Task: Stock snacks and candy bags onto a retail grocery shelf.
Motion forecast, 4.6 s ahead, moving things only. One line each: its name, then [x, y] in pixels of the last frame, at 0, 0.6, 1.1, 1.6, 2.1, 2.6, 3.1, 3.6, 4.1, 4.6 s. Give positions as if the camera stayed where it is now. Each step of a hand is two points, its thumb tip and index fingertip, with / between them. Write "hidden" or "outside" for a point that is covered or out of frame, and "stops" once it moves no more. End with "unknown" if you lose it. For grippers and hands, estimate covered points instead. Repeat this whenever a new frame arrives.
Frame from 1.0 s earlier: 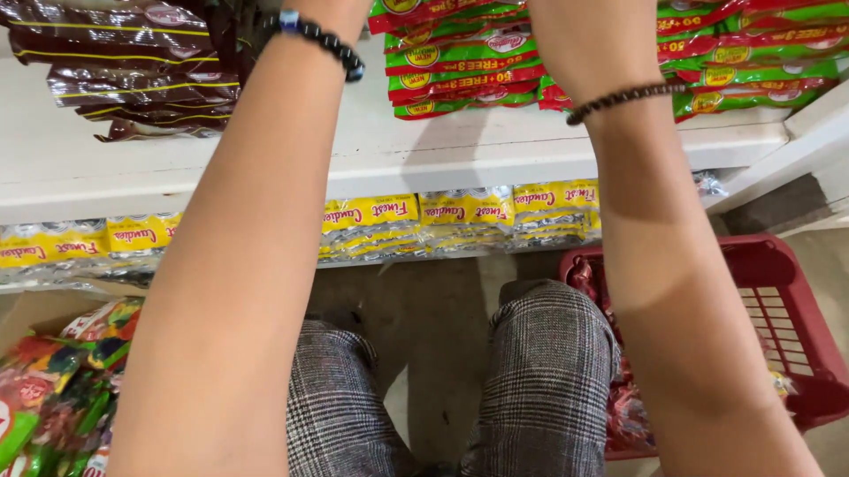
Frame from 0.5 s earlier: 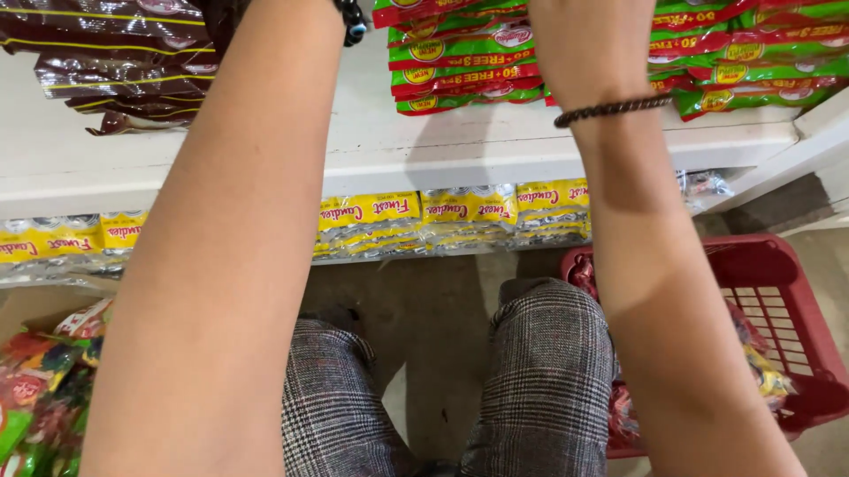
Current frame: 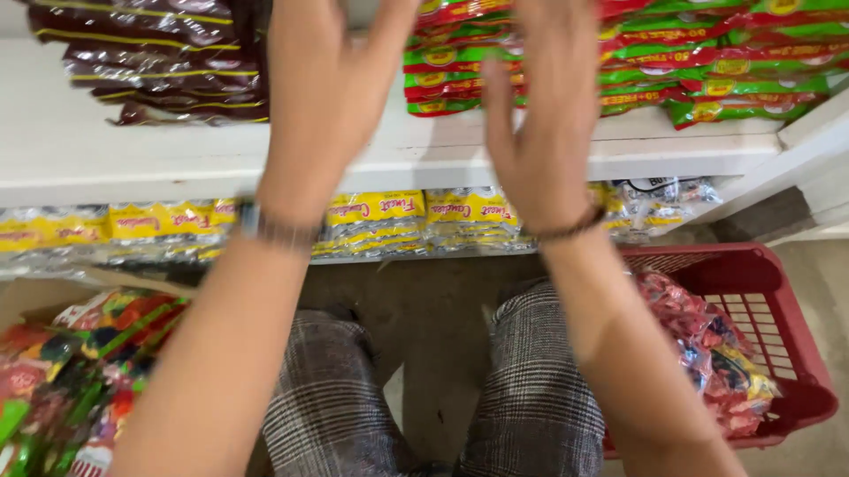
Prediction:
colorful Frutos candy bag: hidden outside [216, 442] [211, 441] [146, 456] [272, 281] [329, 194] [317, 192] [350, 159] [361, 151]
right hand: [489, 64]/[503, 12] [133, 431]/[101, 427] [266, 397]/[262, 390] [252, 406]/[247, 389] [199, 422]/[113, 372] [358, 295]/[341, 264] [380, 175]/[377, 143] [402, 206]/[397, 189] [426, 189]/[424, 151] [454, 202]/[440, 165]

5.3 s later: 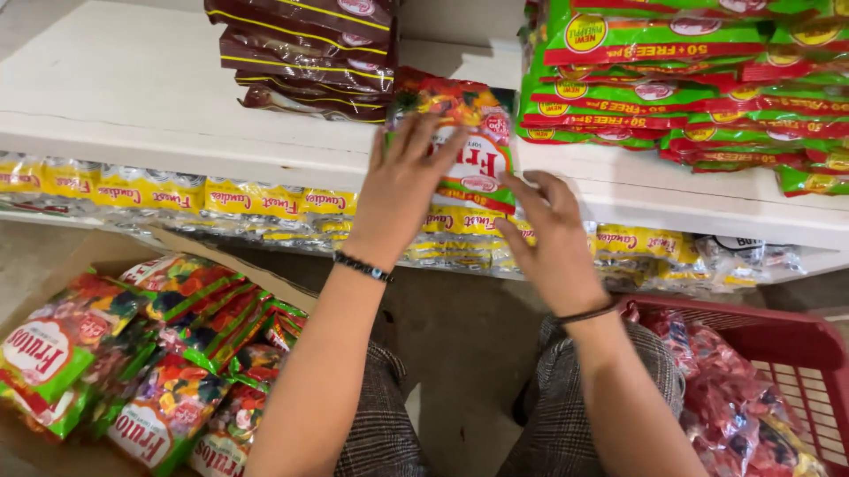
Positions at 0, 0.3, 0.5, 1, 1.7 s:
colorful Frutos candy bag: [455, 142] [447, 129] [454, 108] [463, 89] [459, 82]
left hand: [434, 181]/[475, 133] [457, 189]/[462, 127] [464, 153]/[467, 100] [463, 129]/[470, 83] [470, 143]/[461, 99]
right hand: [498, 223]/[506, 176] [472, 190]/[478, 150] [479, 156]/[483, 119] [491, 150]/[487, 104] [480, 148]/[481, 113]

